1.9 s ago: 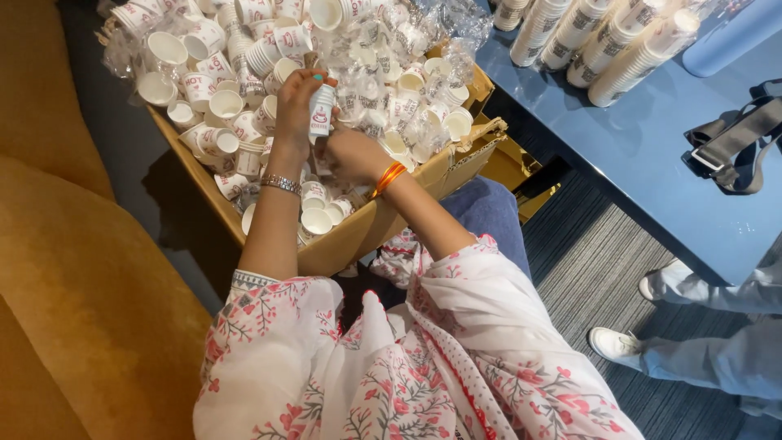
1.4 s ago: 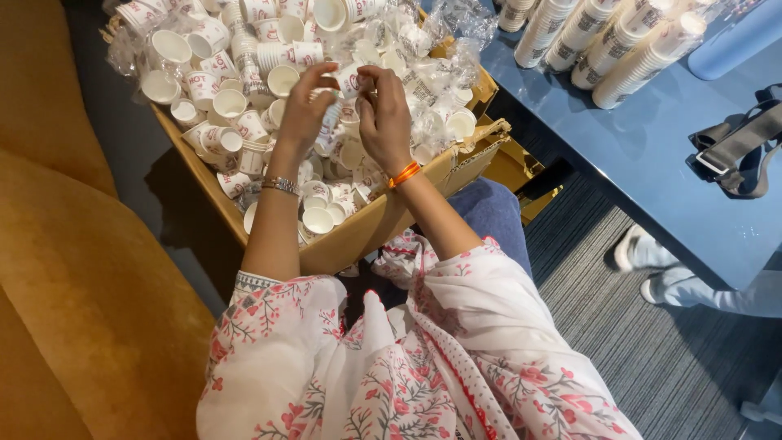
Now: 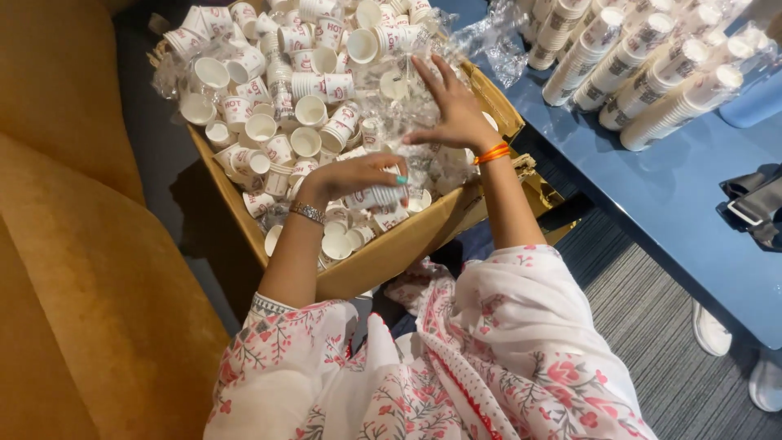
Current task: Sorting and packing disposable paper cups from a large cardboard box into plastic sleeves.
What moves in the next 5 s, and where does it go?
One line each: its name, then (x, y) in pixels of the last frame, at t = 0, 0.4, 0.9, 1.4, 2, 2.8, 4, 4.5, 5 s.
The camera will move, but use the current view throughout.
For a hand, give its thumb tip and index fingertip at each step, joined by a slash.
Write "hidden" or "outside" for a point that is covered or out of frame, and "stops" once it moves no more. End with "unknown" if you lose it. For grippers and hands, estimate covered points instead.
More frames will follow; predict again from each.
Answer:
stack of nested paper cups: (374, 193) (391, 207) (407, 201) (390, 174) (361, 129) (388, 138) (362, 138) (374, 176) (381, 165)
bunch of clear plastic sleeves: (403, 104) (385, 56) (271, 166) (271, 166) (271, 166) (271, 166) hidden hidden hidden
crumpled clear plastic sleeve: (499, 43) (499, 43) (499, 43) (509, 25) hidden hidden hidden hidden hidden
left hand: (400, 177)/(404, 176) (419, 196)/(427, 198) (430, 189)/(434, 183) (410, 144)/(411, 147) (379, 123)/(368, 118) (412, 149)/(391, 96) (349, 107)/(362, 78) (399, 157)/(400, 134) (405, 153)/(401, 135)
right hand: (406, 139)/(416, 56) (403, 71)/(396, 45) (392, 43)/(396, 28) (507, 54)/(512, 47) (405, 107)/(400, 102) (407, 122)/(401, 116) (384, 164)/(394, 155) (402, 130)/(402, 138) (435, 112)/(430, 93)

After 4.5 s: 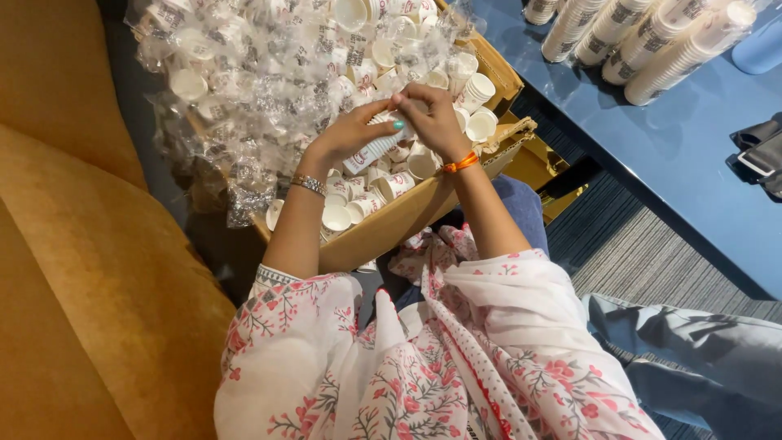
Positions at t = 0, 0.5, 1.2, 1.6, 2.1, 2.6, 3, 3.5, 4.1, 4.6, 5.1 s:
stack of nested paper cups: (373, 145) (378, 134) (340, 100) (346, 99) (375, 128) (353, 110) (359, 116) (363, 121) (381, 129) (375, 143) (351, 108)
white printed paper cup: hidden (422, 94) (325, 52) (338, 56) hidden hidden hidden hidden hidden hidden hidden
white printed paper cup: hidden hidden hidden (397, 111) (394, 96) (358, 74) hidden hidden hidden hidden hidden
white printed paper cup: hidden hidden hidden hidden hidden hidden hidden (387, 160) (393, 98) (397, 110) hidden
left hand: (397, 124)/(397, 100) (403, 119)/(398, 101) (319, 62)/(355, 66) (331, 63)/(317, 36) (401, 131)/(393, 70) (371, 84)/(360, 58) (376, 90)/(370, 66) (383, 101)/(375, 77) (405, 137)/(393, 81) (407, 139)/(385, 75) (352, 73)/(360, 55)
right hand: (398, 95)/(400, 104) (432, 71)/(426, 52) (384, 157)/(378, 139) (397, 141)/(389, 132) (398, 108)/(406, 108) (389, 172)/(397, 159) (394, 161)/(389, 148) (384, 164)/(404, 166) (412, 90)/(404, 87) (398, 99)/(383, 86) (380, 157)/(369, 145)

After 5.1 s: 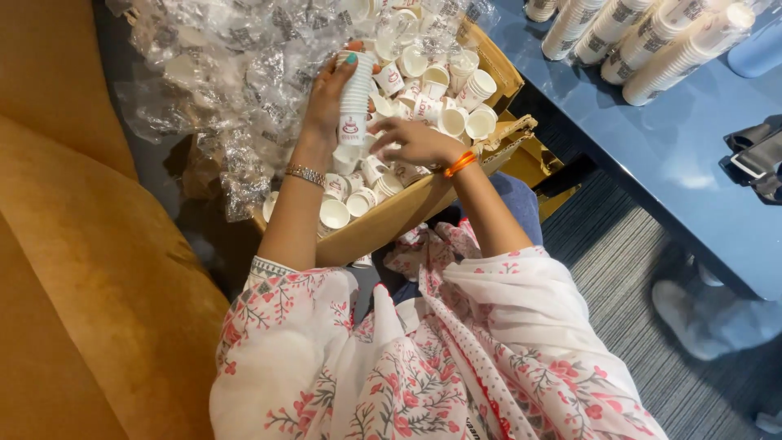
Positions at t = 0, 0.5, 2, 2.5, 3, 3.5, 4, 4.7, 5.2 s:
stack of nested paper cups: (354, 100) (374, 119) (374, 120) (386, 116) (376, 114) (382, 112) (384, 118) (389, 120) (383, 133)
white printed paper cup: hidden hidden (447, 104) (410, 86) hidden hidden hidden hidden hidden
left hand: (356, 64)/(364, 46) (401, 105)/(394, 59) (401, 105)/(365, 105) (404, 119)/(389, 107) (399, 104)/(368, 99) (402, 117)/(385, 120) (402, 116)/(399, 109) (407, 119)/(400, 123) (404, 125)/(404, 121)
right hand: (382, 151)/(371, 138) (415, 84)/(433, 95) (426, 131)/(427, 113) (410, 77)/(407, 76) (418, 128)/(419, 112) (417, 120)/(418, 114) (426, 129)/(427, 125) (425, 111)/(432, 98) (423, 66)/(408, 71)

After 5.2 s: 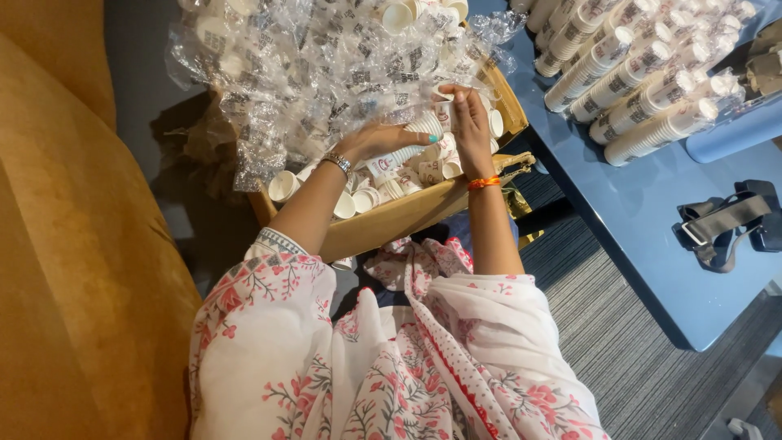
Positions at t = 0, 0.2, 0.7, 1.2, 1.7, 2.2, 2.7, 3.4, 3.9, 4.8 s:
stack of nested paper cups: (404, 143) (408, 143) (405, 150) (398, 119) (417, 150) (410, 141) (403, 155) (410, 145) (408, 138) (405, 131)
white printed paper cup: hidden hidden (439, 104) (435, 120) (468, 108) (446, 111) (435, 131) hidden hidden hidden
white printed paper cup: hidden hidden hidden hidden hidden hidden hidden hidden (459, 118) (437, 107)
left hand: (429, 140)/(423, 137) (430, 135)/(418, 144) (432, 131)/(432, 122) (414, 107)/(428, 80) (440, 146)/(447, 105) (433, 138)/(433, 90) (435, 160)/(440, 110) (435, 149)/(441, 117) (430, 144)/(435, 103) (428, 129)/(425, 97)
right hand: (459, 92)/(441, 93) (460, 91)/(438, 89) (464, 96)/(445, 108) (454, 101)/(442, 119) (491, 95)/(476, 116) (463, 105)/(456, 121) (432, 128)/(425, 132) (432, 152)/(434, 130) (446, 124)/(466, 103) (439, 132)/(438, 121)

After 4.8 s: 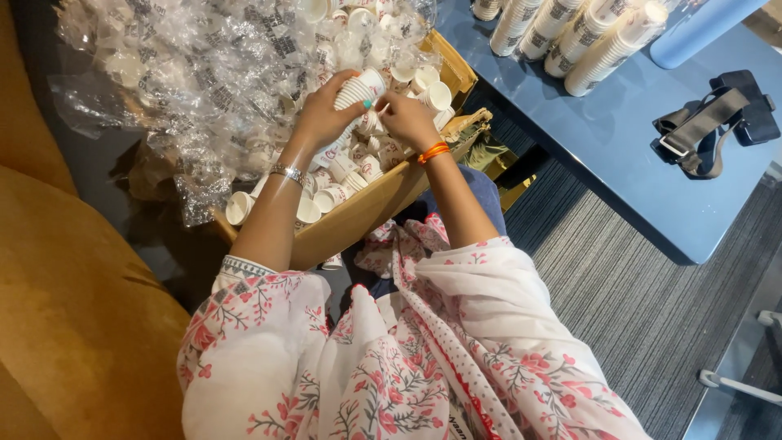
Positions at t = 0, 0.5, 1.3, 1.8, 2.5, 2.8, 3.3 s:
stack of nested paper cups: (346, 115) (341, 97) (361, 119) (349, 114) (343, 89) (349, 112) (354, 123)
white printed paper cup: hidden (391, 110) (393, 92) (375, 65) (356, 30) (380, 67) hidden
white printed paper cup: hidden hidden hidden hidden hidden (425, 66) (380, 89)
left hand: (368, 107)/(357, 75) (355, 83)/(330, 29) (383, 126)/(378, 77) (368, 97)/(360, 66) (349, 76)/(338, 34) (371, 100)/(363, 60) (378, 119)/(370, 79)
right hand: (385, 107)/(382, 96) (385, 141)/(379, 111) (395, 91)/(391, 91) (403, 74)/(400, 76) (382, 122)/(389, 121) (448, 61)/(437, 70) (391, 88)/(381, 86)

